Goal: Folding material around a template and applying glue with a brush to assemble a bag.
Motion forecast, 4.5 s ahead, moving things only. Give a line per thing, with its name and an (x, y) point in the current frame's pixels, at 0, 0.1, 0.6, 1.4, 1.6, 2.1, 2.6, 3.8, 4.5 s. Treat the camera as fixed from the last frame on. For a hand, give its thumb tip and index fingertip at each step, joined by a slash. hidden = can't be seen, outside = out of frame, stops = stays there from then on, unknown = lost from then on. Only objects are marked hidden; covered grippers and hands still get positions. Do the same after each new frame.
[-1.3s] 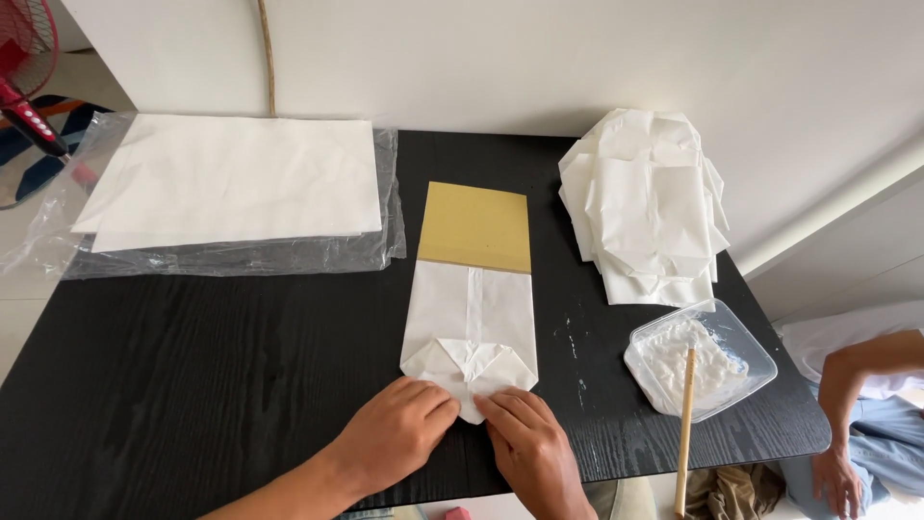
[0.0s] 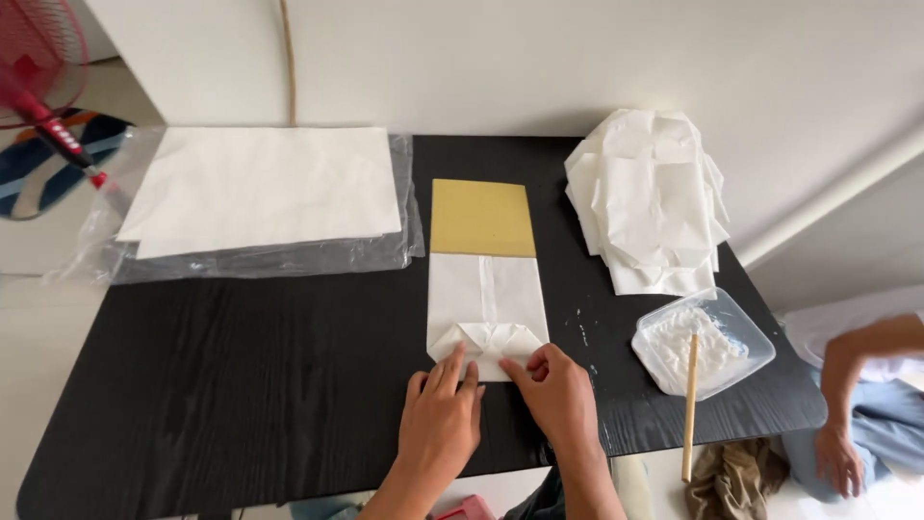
wooden glue brush: (690, 400) (690, 400) (690, 400) (690, 400) (690, 400) (719, 389) (783, 425) (735, 422) (598, 350)
left hand: (480, 394)/(470, 371) (480, 398)/(466, 368) (480, 380)/(466, 356) (480, 389)/(468, 360) (478, 390)/(475, 380) (477, 402)/(481, 399) (473, 405)/(473, 399) (452, 399)/(456, 403) (468, 400)/(440, 412)
right hand: (506, 370)/(531, 385) (510, 373)/(527, 382) (510, 357)/(532, 378) (494, 371)/(534, 381) (598, 473)/(626, 485) (720, 413)/(724, 404) (829, 450)/(818, 438) (865, 463)/(838, 448) (664, 324)/(659, 330)

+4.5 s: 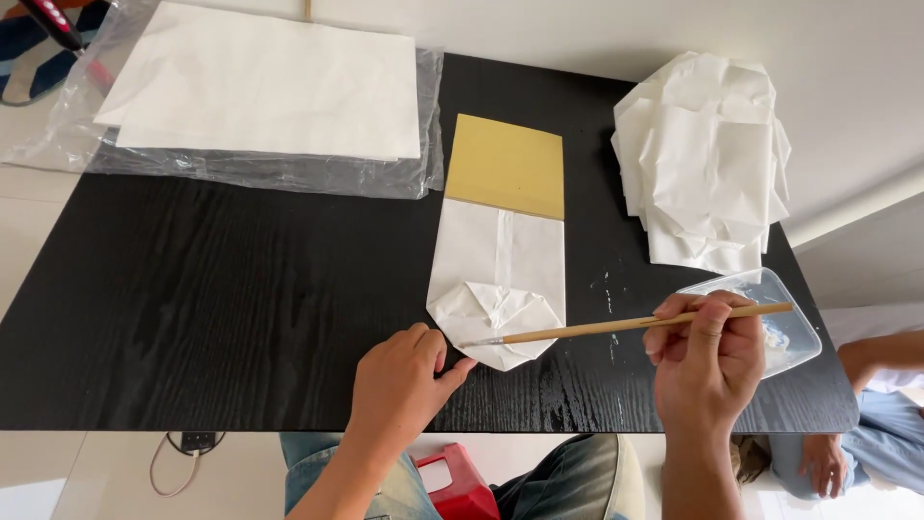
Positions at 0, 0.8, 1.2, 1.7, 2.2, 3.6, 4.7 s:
wooden glue brush: (628, 324) (624, 314) (660, 333) (644, 319) (693, 358) (688, 351) (718, 362)
left hand: (466, 362)/(433, 371) (464, 361)/(433, 369) (465, 362)/(434, 371) (485, 375)/(439, 364) (490, 382)/(439, 363) stops
right hand: (717, 303)/(707, 309) (709, 287)/(695, 293) (758, 302)/(741, 304) (727, 290)/(709, 294) (804, 335)/(781, 336) (796, 326)/(790, 333) (832, 342)/(827, 353)

